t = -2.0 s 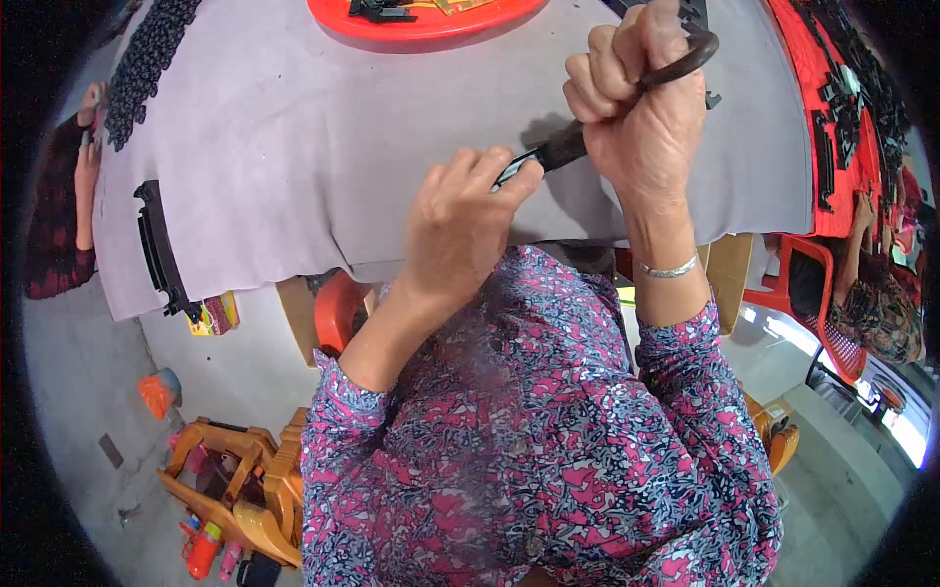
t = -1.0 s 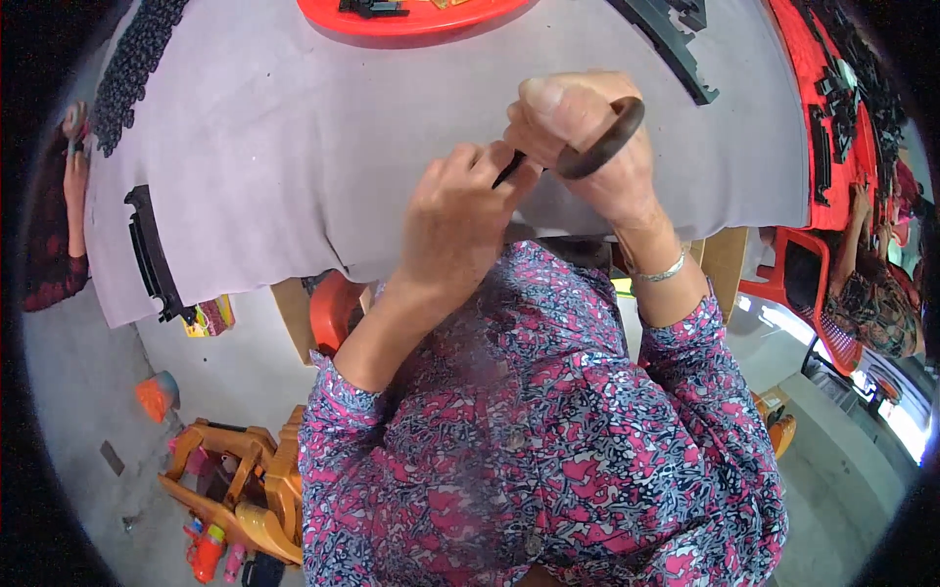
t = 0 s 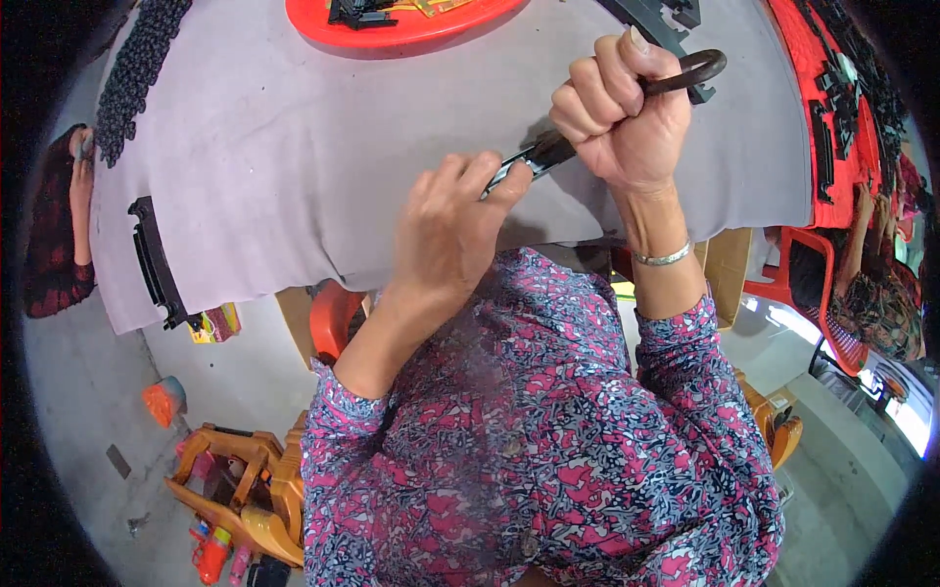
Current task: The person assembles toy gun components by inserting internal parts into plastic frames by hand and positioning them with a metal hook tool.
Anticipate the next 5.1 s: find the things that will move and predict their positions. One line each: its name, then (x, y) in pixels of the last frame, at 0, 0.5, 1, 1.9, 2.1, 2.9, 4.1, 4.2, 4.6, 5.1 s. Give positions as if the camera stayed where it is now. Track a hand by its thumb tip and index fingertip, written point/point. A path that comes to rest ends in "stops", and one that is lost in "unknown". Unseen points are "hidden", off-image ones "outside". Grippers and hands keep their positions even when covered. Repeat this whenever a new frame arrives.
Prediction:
black plastic toy gun frame with grey insert: (493, 181) (495, 182) (500, 181) (506, 168) (494, 163) (470, 177) (488, 186) stops
dark metal tool with loop handles: (632, 97) (627, 99) (631, 98) (632, 86) (596, 149) (621, 195) (633, 131) stops
left hand: (495, 198)/(518, 169) (494, 199)/(518, 170) (497, 203)/(517, 171) (481, 187)/(497, 148) (467, 171)/(495, 128) (480, 193)/(470, 137) (486, 208)/(503, 185) stops
right hand: (640, 34)/(642, 105) (636, 35)/(633, 110) (644, 43)/(637, 106) (631, 61)/(610, 96) (600, 141)/(579, 138) (607, 190)/(590, 211) (685, 66)/(658, 145) unknown

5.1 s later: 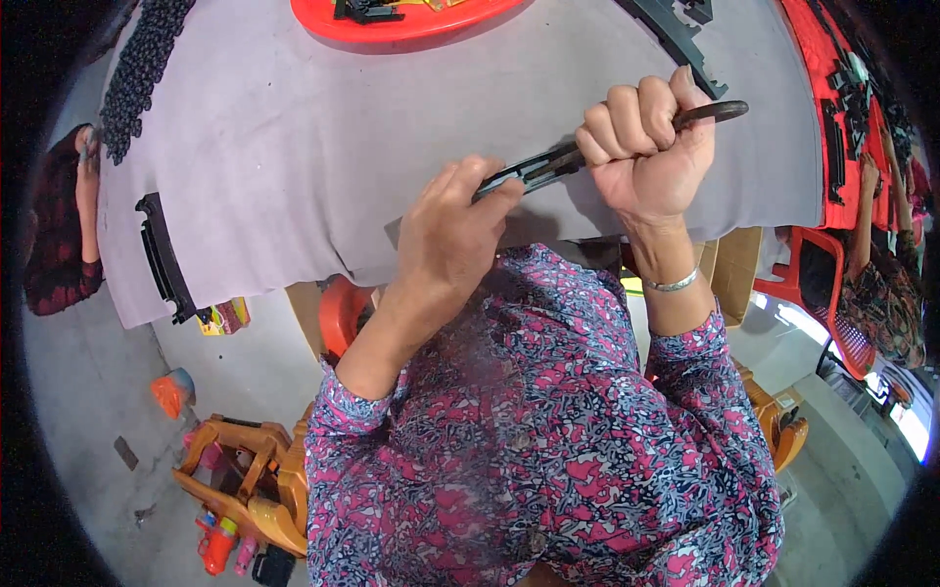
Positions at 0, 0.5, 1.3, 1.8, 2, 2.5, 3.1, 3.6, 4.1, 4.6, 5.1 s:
black plastic toy gun frame with grey insert: (493, 183) (492, 185) (492, 181) (491, 183) (490, 184) (490, 177) (505, 179) (508, 178) (494, 156) (496, 158) (500, 164)
dark metal tool with loop handles: (643, 131) (633, 122) (632, 121) (632, 123) (627, 121) (632, 115) (558, 179) (587, 164) (560, 251) (541, 129) (504, 124)
left hand: (495, 205)/(513, 182) (490, 205)/(512, 183) (489, 202)/(509, 180) (489, 205)/(509, 182) (488, 204)/(508, 182) (493, 196)/(507, 178) (498, 193)/(499, 142) (497, 184)/(513, 152) (459, 154)/(478, 103) (534, 206)/(471, 118) (522, 200)/(491, 134)
right hand: (689, 70)/(666, 141) (674, 63)/(654, 128) (670, 63)/(652, 125) (668, 66)/(652, 124) (663, 66)/(649, 122) (665, 57)/(654, 115) (550, 190)/(546, 175) (579, 167)/(570, 159) (550, 251)/(529, 237) (521, 138)/(501, 118) (491, 128)/(486, 114)

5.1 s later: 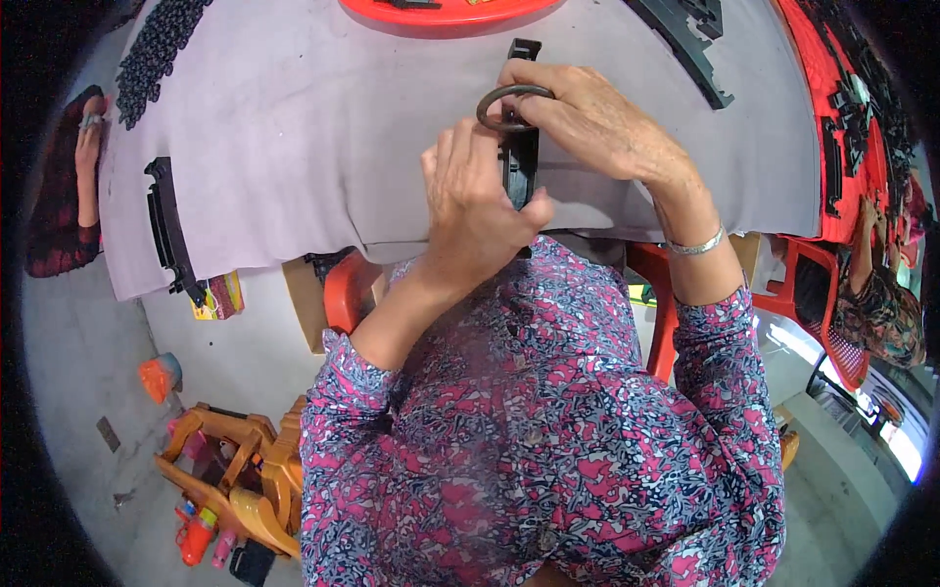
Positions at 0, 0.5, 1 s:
black plastic toy gun frame with grey insert: (519, 150) (513, 145) (243, 147)
dark metal tool with loop handles: (526, 112) (565, 80) (649, 97)
left hand: (536, 187)/(512, 121) (519, 179)/(499, 117) (261, 180)/(232, 166)
right hand: (514, 113)/(508, 102) (555, 83)/(544, 85) (632, 65)/(624, 56)

